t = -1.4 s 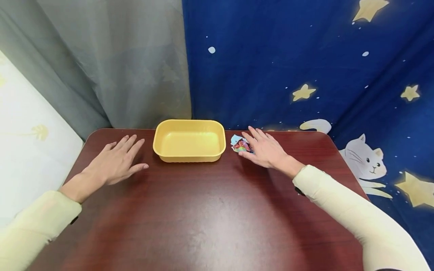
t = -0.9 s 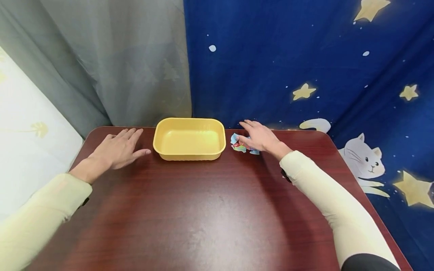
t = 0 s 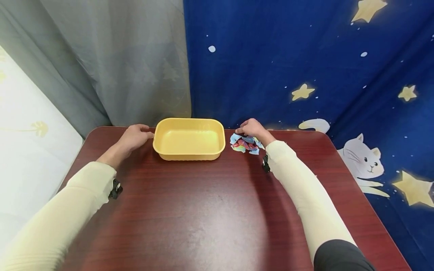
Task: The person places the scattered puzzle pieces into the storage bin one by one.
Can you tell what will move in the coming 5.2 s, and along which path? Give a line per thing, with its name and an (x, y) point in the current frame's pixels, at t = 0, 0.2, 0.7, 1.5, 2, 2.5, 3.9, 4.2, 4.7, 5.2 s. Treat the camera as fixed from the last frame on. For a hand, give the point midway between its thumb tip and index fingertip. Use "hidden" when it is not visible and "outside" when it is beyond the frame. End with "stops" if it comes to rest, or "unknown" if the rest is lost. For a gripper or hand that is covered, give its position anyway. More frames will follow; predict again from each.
light blue puzzle piece: (235, 138) (235, 138) (235, 138) (234, 137) (236, 132) (237, 127) (214, 127) (205, 128) (201, 130) (201, 130)
right hand: (234, 130) (234, 131) (231, 135) (232, 135) (234, 130) (232, 125) (212, 126) (204, 127) (200, 129) (200, 129)

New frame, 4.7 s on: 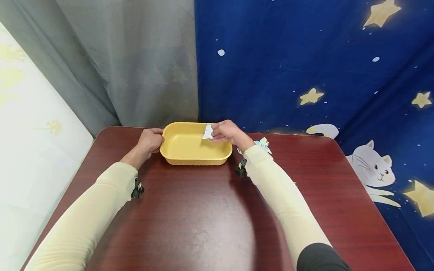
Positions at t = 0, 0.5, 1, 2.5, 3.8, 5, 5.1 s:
light blue puzzle piece: (208, 132) (208, 132) (200, 136) (180, 139) stops
right hand: (207, 131) (207, 131) (198, 135) (180, 138) (177, 140) (188, 132) (189, 131)

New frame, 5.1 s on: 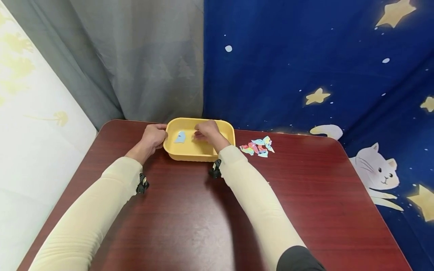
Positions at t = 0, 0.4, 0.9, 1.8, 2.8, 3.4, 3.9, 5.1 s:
right hand: (192, 128) (199, 127) (212, 125) (237, 134) (243, 146) (241, 148) (239, 150) (247, 137)

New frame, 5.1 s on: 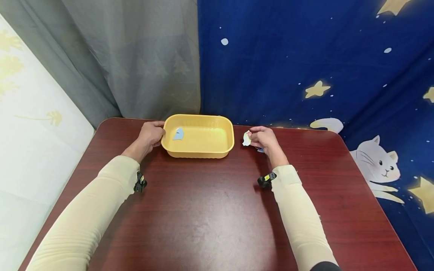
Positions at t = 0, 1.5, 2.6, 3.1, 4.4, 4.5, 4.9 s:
green and red puzzle piece: (247, 139) (230, 125) (202, 126) (195, 131) (190, 133) stops
right hand: (246, 133) (229, 125) (202, 127) (195, 131) (193, 129) (194, 129) (201, 121)

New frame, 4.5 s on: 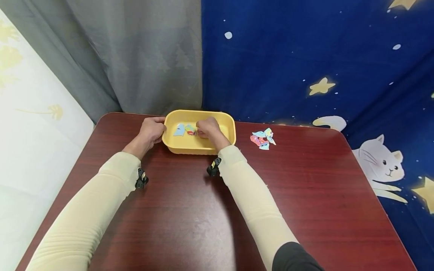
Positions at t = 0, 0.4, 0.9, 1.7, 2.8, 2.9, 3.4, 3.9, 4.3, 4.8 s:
right hand: (195, 125) (202, 118) (222, 110) (259, 114) (268, 132) (268, 133) (266, 134) (266, 137) (269, 134) (271, 128)

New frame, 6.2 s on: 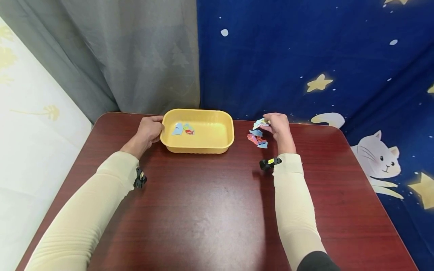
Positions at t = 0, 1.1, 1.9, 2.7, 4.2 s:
bunch of blue and yellow puzzle pieces: (260, 124) (239, 113) (220, 114) (208, 119) (198, 130)
right hand: (261, 117) (238, 111) (219, 114) (207, 120) (199, 130)

